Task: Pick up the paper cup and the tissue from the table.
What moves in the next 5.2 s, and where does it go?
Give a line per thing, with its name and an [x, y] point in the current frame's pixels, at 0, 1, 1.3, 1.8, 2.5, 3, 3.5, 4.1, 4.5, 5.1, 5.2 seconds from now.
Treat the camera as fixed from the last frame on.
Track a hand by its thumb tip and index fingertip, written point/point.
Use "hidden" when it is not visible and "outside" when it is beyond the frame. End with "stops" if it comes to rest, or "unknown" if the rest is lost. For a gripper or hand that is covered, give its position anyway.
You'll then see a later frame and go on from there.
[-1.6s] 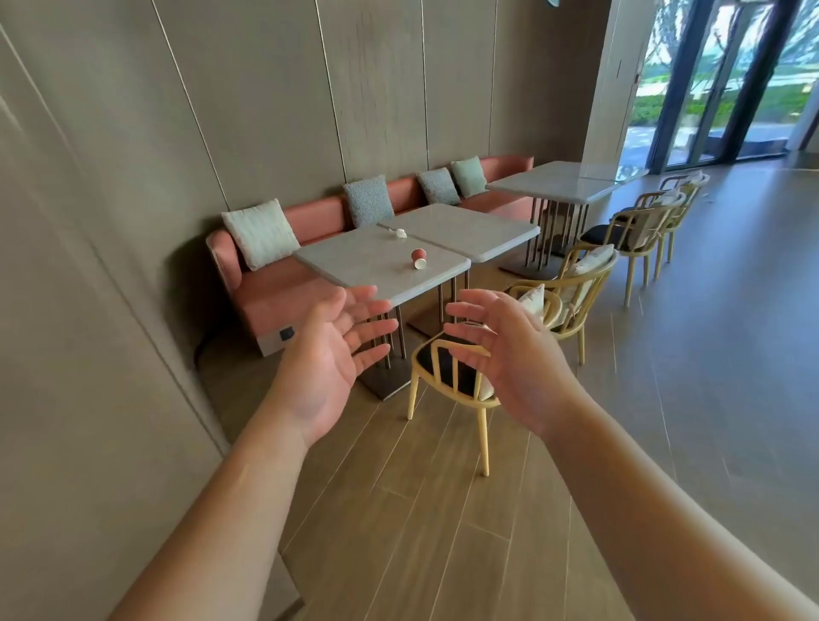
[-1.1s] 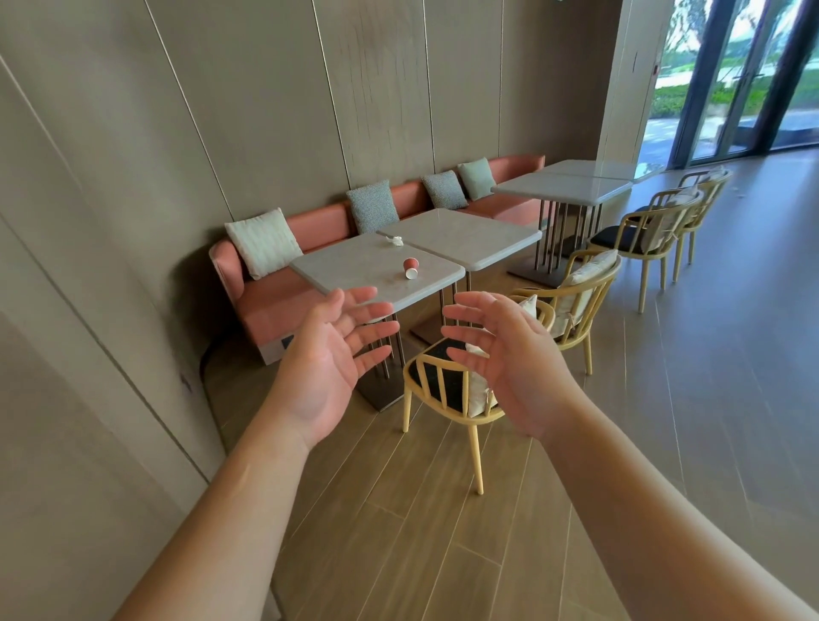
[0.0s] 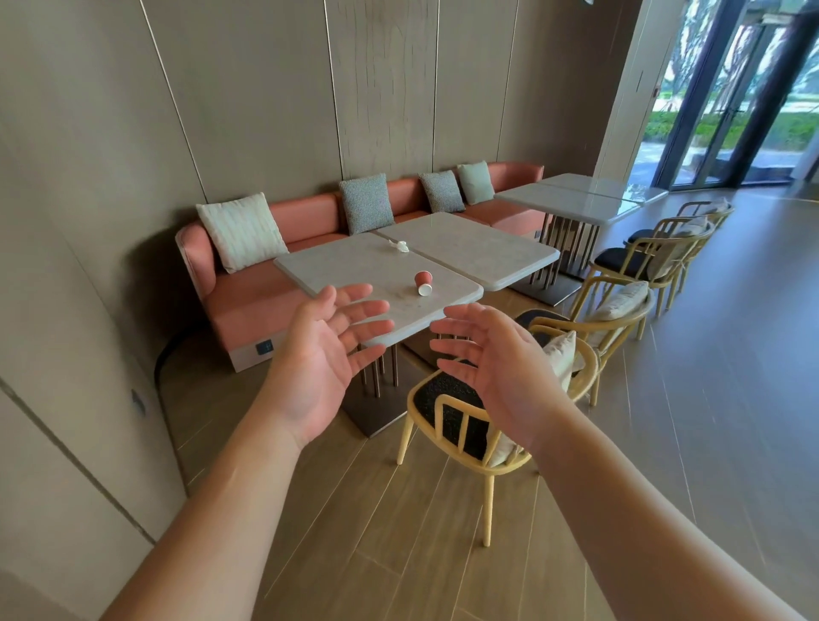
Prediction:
left hand: [332, 291]/[372, 289] [351, 224]/[372, 233] [388, 200]/[403, 209] [385, 189]/[399, 197] [315, 173]/[331, 180] [297, 174]/[312, 180] [322, 184]/[335, 191] [378, 194]/[385, 202] [388, 203]/[395, 210] [394, 222]/[400, 231] [393, 223]/[400, 232]
right hand: [465, 311]/[443, 311] [420, 240]/[405, 245] [443, 216]/[427, 221] [433, 207]/[421, 213] [355, 186]/[347, 188] [335, 186]/[329, 188] [357, 198]/[349, 198] [409, 213]/[403, 213] [419, 227]/[416, 227] [418, 278]/[425, 279] [415, 281]/[425, 282]

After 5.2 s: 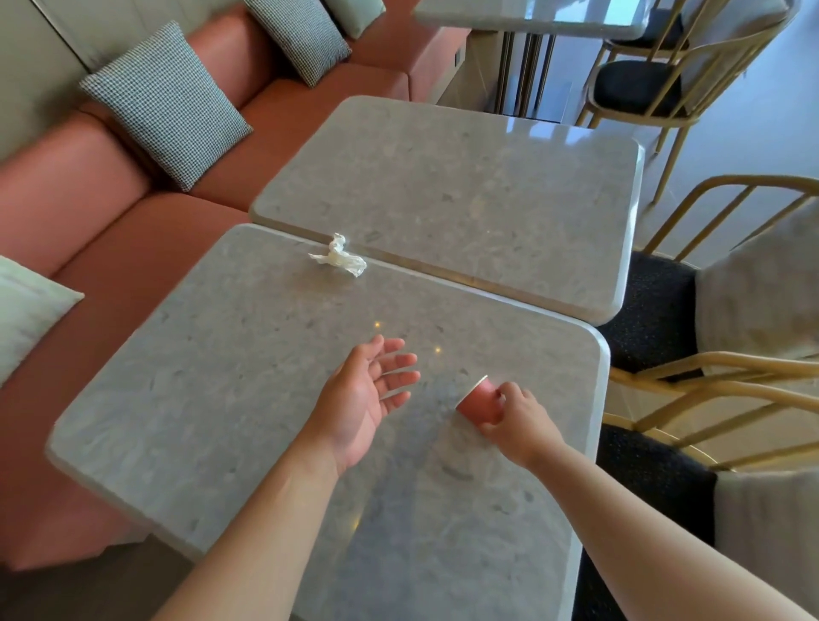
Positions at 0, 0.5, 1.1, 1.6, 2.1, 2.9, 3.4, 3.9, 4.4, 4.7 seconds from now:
red paper cup: [481, 403] [455, 380] [355, 367] [179, 411] outside [75, 297] [165, 266] [211, 248] [243, 240] [241, 240]
left hand: [380, 341]/[405, 345] [361, 336]/[388, 341] [339, 380]/[334, 341] [179, 424]/[208, 364] outside [68, 302]/[114, 273] [160, 269]/[184, 254] [206, 248]/[229, 243] [238, 239]/[257, 238] [237, 238]/[255, 238]
right hand: [482, 427]/[496, 405] [448, 402]/[467, 374] [351, 398]/[371, 343] [175, 447]/[224, 382] [23, 423]/[44, 392] [209, 290]/[211, 280] [279, 270]/[278, 261] [309, 264]/[313, 253] [324, 259]/[336, 243] [325, 268]/[330, 264]

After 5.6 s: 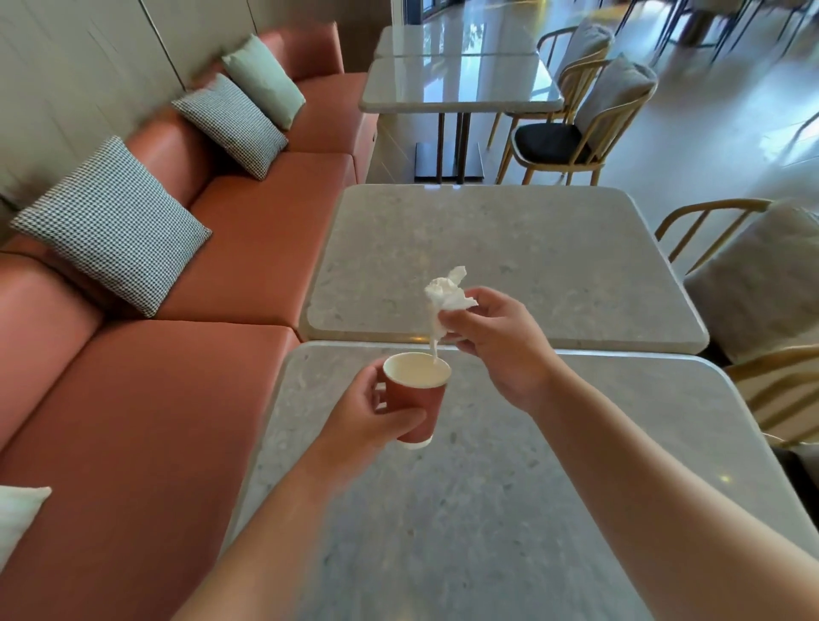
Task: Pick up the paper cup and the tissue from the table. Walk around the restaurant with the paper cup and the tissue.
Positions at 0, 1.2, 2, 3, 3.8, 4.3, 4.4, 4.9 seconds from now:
red paper cup: [416, 397] outside hidden outside hidden hidden hidden outside
crumpled white tissue: [447, 297] [742, 536] outside outside hidden hidden hidden outside
left hand: [425, 419]/[412, 362] outside/[751, 575] unknown
right hand: [439, 317]/[438, 309] outside unknown

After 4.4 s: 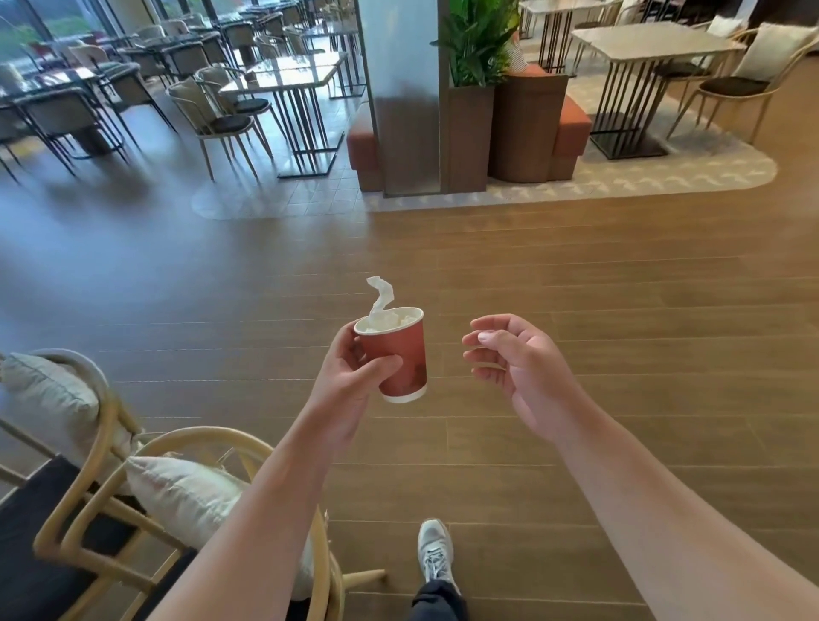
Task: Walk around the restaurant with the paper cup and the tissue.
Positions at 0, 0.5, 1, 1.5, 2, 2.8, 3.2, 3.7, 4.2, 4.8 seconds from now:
red paper cup: [395, 355] [368, 259] [339, 214] [317, 181] [280, 149] [115, 174] [51, 175] [42, 162] [65, 118] [77, 111]
crumpled white tissue: [383, 315] [359, 232] [328, 191] [305, 162] [264, 132] [88, 161] [22, 162] [16, 150] [46, 107] [63, 100]
left hand: [398, 368]/[388, 326] [369, 260]/[364, 242] [340, 212]/[334, 201] [319, 181]/[308, 168] [287, 144]/[265, 145] [118, 165]/[97, 175] [55, 167]/[31, 175] [45, 154]/[25, 162] [67, 110]/[54, 119] [77, 107]/[70, 110]
right hand: [481, 338]/[471, 326] [415, 239]/[409, 233] [381, 196]/[375, 190] [350, 163]/[344, 158] [305, 133]/[301, 126] [134, 158]/[125, 153] [72, 155]/[65, 149] [60, 146]/[53, 141] [84, 109]/[77, 104] [101, 102]/[94, 98]

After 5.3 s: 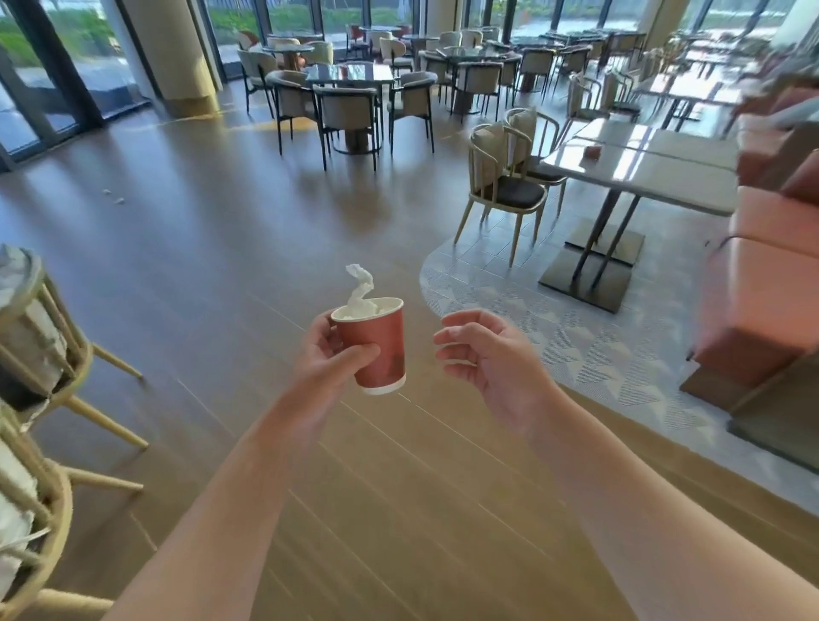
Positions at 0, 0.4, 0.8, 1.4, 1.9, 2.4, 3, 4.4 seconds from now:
red paper cup: [374, 346] [396, 291] [441, 238] [502, 175] [498, 152] [491, 121] [508, 119] [565, 98]
crumpled white tissue: [360, 303] [387, 255] [434, 210] [499, 150] [496, 134] [490, 106] [509, 105] [566, 88]
left hand: [378, 357]/[365, 314] [399, 296]/[392, 267] [445, 237]/[433, 222] [509, 175]/[495, 163] [502, 151]/[492, 146] [493, 117]/[488, 115] [510, 113]/[505, 115] [567, 95]/[563, 94]
right hand: [446, 336]/[442, 322] [466, 283]/[461, 270] [494, 236]/[492, 228] [553, 174]/[548, 168] [537, 154]/[534, 151] [523, 122]/[521, 122] [540, 117]/[537, 117] [588, 104]/[586, 103]

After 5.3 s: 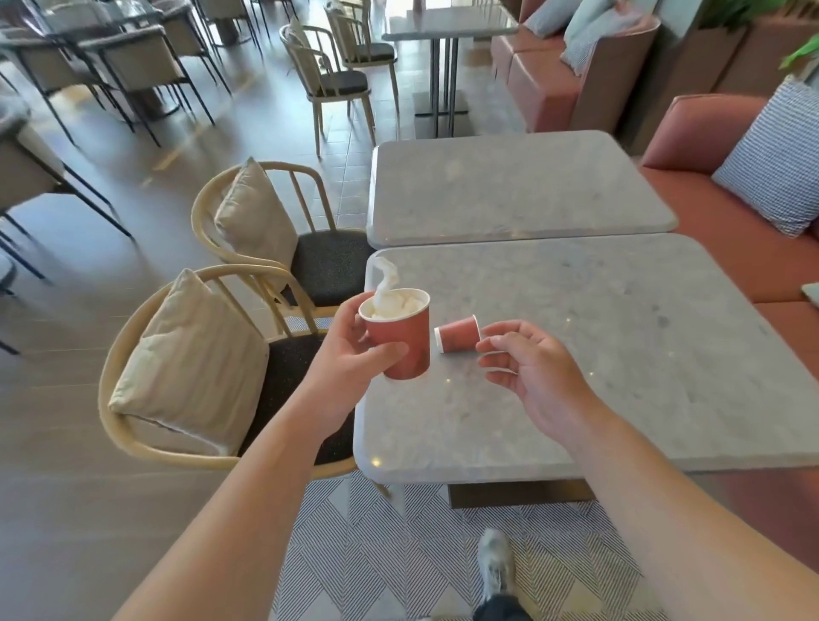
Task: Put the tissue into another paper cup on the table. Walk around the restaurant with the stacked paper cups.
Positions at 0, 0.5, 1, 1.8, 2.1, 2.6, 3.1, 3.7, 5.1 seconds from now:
red paper cup: [399, 334] [456, 277] [440, 271] [421, 269] [421, 264] [421, 269] [441, 294] [449, 322] [292, 316]
crumpled white tissue: [389, 300] [447, 252] [430, 249] [414, 250] [414, 245] [412, 252] [434, 285] [447, 320] [280, 314]
red paper cup: [457, 335] [457, 335] [462, 333] [454, 308] [444, 325] [448, 316] [457, 313] [446, 330] [317, 327]
left hand: [407, 355]/[390, 299] [466, 291]/[443, 253] [449, 278]/[426, 253] [430, 278]/[408, 251] [429, 272]/[410, 246] [428, 285]/[412, 249] [456, 312]/[431, 280] [461, 343]/[432, 302] [316, 323]/[267, 305]
right hand: [491, 341]/[480, 335] [499, 315]/[496, 306] [482, 320]/[482, 316] [462, 316]/[461, 317] [448, 329]/[447, 330] [463, 316]/[460, 307] [492, 289]/[487, 282] [493, 312]/[489, 305] [353, 299]/[346, 295]

